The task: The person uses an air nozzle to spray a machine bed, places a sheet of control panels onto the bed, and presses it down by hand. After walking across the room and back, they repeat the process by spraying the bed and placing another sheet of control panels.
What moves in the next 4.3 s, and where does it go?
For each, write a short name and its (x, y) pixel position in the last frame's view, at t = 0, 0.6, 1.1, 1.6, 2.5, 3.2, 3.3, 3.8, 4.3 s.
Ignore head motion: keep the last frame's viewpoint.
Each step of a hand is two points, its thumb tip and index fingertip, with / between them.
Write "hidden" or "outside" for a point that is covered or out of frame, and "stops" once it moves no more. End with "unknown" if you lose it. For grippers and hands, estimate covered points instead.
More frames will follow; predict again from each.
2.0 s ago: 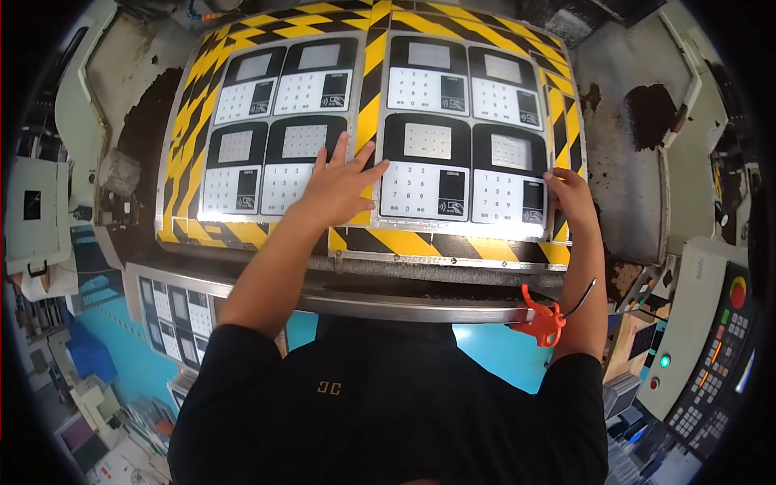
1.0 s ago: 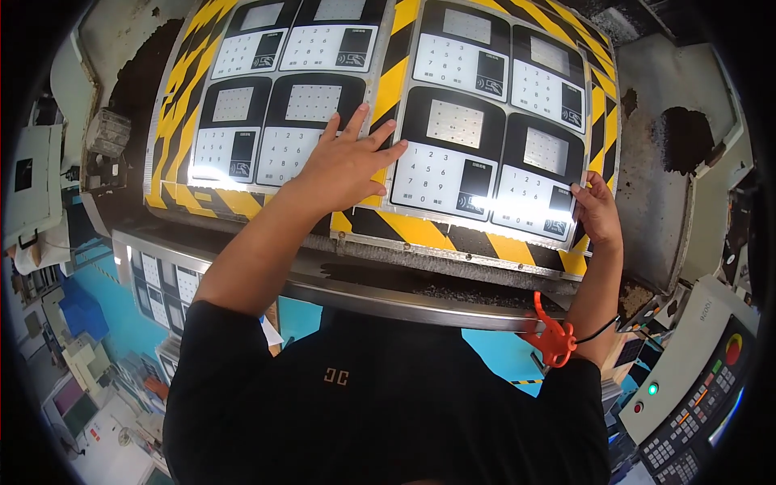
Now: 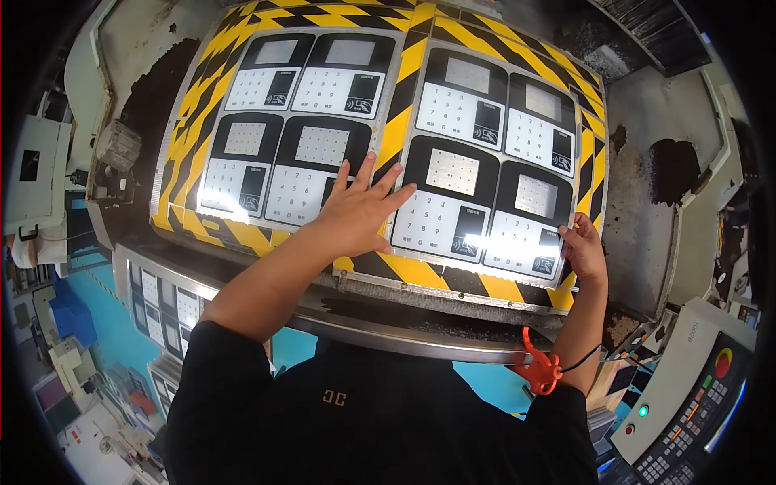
right hand: (564, 227)/(568, 219) (564, 229)/(568, 220) (562, 223)/(569, 223) (539, 235)/(571, 201) unknown

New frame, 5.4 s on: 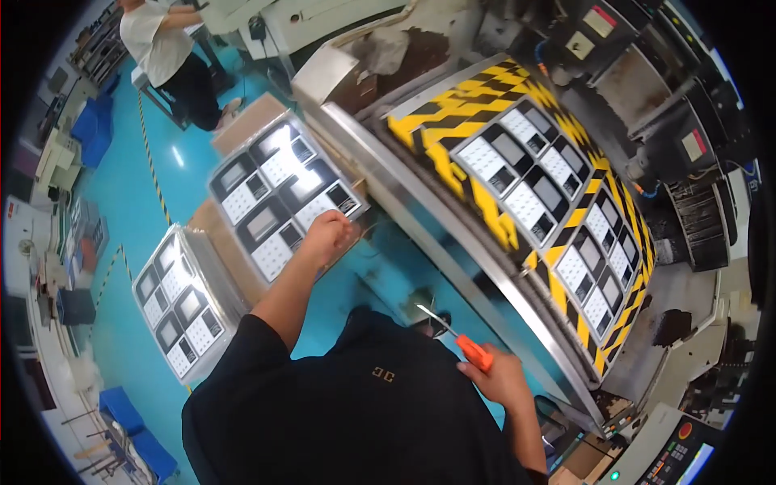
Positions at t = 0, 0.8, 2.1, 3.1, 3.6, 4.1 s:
orange air nozzle: (474, 353) (532, 429) stops
sheet of four control panels: (283, 194) (247, 232) (214, 252) (211, 253) (221, 257) (221, 257)
left hand: (344, 226)/(347, 223) (236, 273)/(239, 275) (194, 275)/(198, 270) (224, 284)/(236, 281) (291, 405)/(288, 398) (268, 409)/(268, 407)
right hand: (461, 367)/(476, 355) (419, 420)/(423, 420) (393, 419)/(396, 419) (387, 434)/(390, 433) (369, 456)/(370, 456) (365, 457)/(364, 463)

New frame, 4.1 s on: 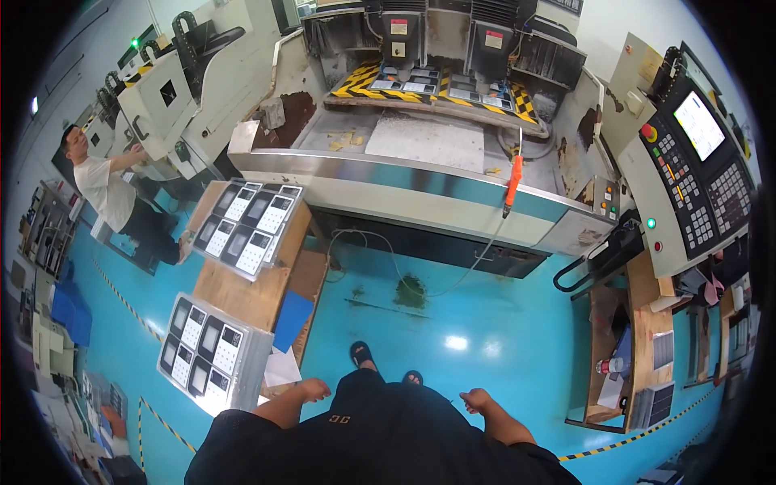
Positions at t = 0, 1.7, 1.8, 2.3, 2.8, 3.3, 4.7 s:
left hand: (330, 391)/(330, 392) (343, 386)/(342, 387) (344, 386)/(343, 387) (346, 398)/(343, 404) (342, 409)/(342, 413) (345, 379)/(345, 381) (347, 374)/(347, 372)
right hand: (459, 393)/(465, 404) (462, 396)/(468, 399) (463, 395)/(468, 399) (464, 377)/(469, 377) (453, 376)/(457, 375) (467, 409)/(473, 414) (462, 389)/(466, 393)

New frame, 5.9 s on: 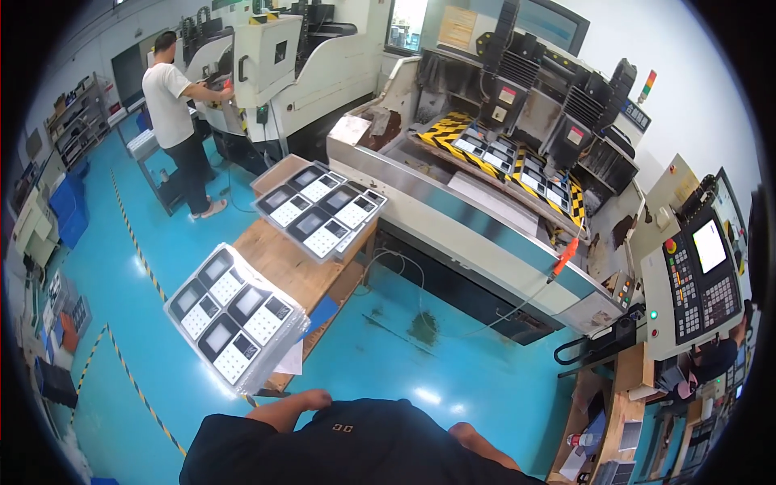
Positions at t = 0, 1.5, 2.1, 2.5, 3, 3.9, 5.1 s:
left hand: (331, 403)/(329, 404) (283, 422)/(287, 421) (279, 422)/(278, 423) (279, 419)/(276, 420) (274, 420)/(276, 419) (302, 420)/(305, 406) (323, 403)/(326, 397)
right hand: (449, 432)/(451, 435) (394, 467)/(394, 471) (391, 454)/(391, 456) (394, 461)/(395, 464) (394, 459)/(394, 461) (360, 441)/(374, 426) (397, 472)/(406, 472)

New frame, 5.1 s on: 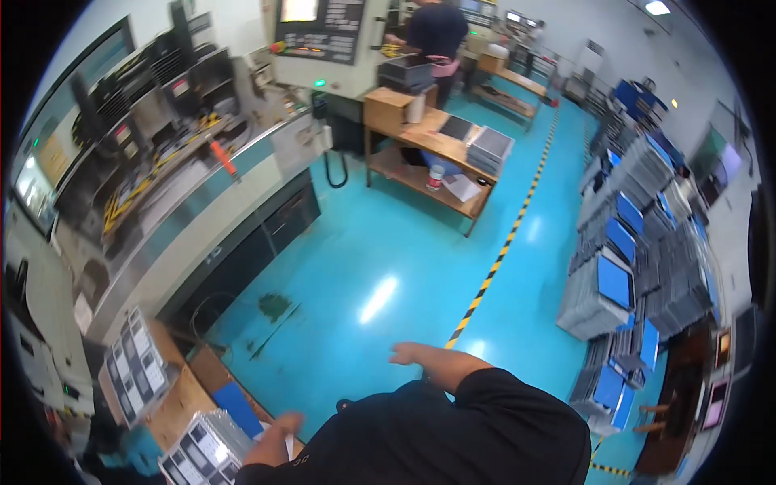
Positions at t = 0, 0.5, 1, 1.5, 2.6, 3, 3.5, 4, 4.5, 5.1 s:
left hand: (305, 419)/(301, 415) (368, 371)/(368, 370) (441, 321)/(436, 324) (445, 267)/(439, 271) (501, 337)/(495, 346) (488, 380)/(483, 387) (491, 407)/(486, 413) (467, 373)/(465, 378) (518, 248)/(512, 252) (510, 207)/(506, 211)
right hand: (388, 364)/(393, 355) (496, 373)/(500, 377) (506, 391)/(505, 400) (537, 334)/(533, 341) (524, 261)/(522, 263) (533, 298)/(534, 300) (518, 300)/(516, 298) (551, 312)/(553, 315) (574, 265)/(570, 276) (577, 254)/(577, 258)

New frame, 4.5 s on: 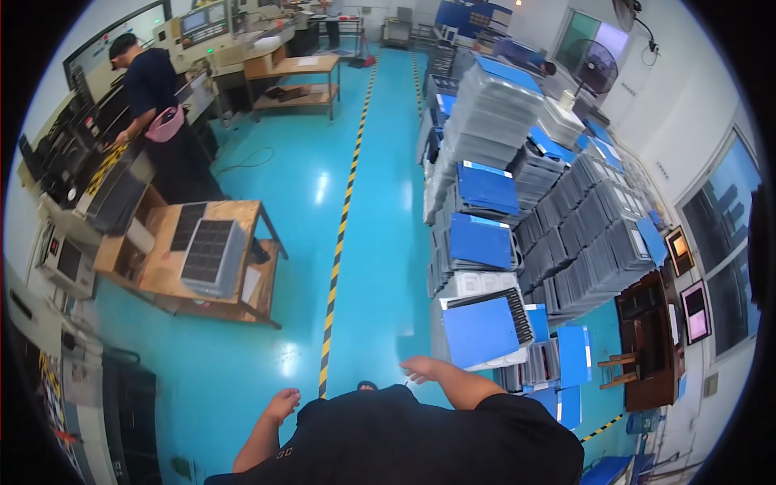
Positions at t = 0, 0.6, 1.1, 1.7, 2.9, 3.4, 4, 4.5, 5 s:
left hand: (298, 395)/(299, 394) (285, 310)/(285, 313) (296, 222)/(295, 225) (320, 165)/(319, 170) (343, 87)/(342, 91) (355, 65)/(355, 67) (363, 56)/(362, 58) (381, 47)/(381, 48) (392, 48)/(392, 50)
right hand: (400, 364)/(406, 368) (415, 314)/(419, 316) (398, 242)/(401, 252) (410, 166)/(413, 170) (400, 83)/(402, 87) (407, 82)/(409, 86) (410, 68)/(411, 70) (414, 62)/(414, 65) (416, 62)/(415, 64)

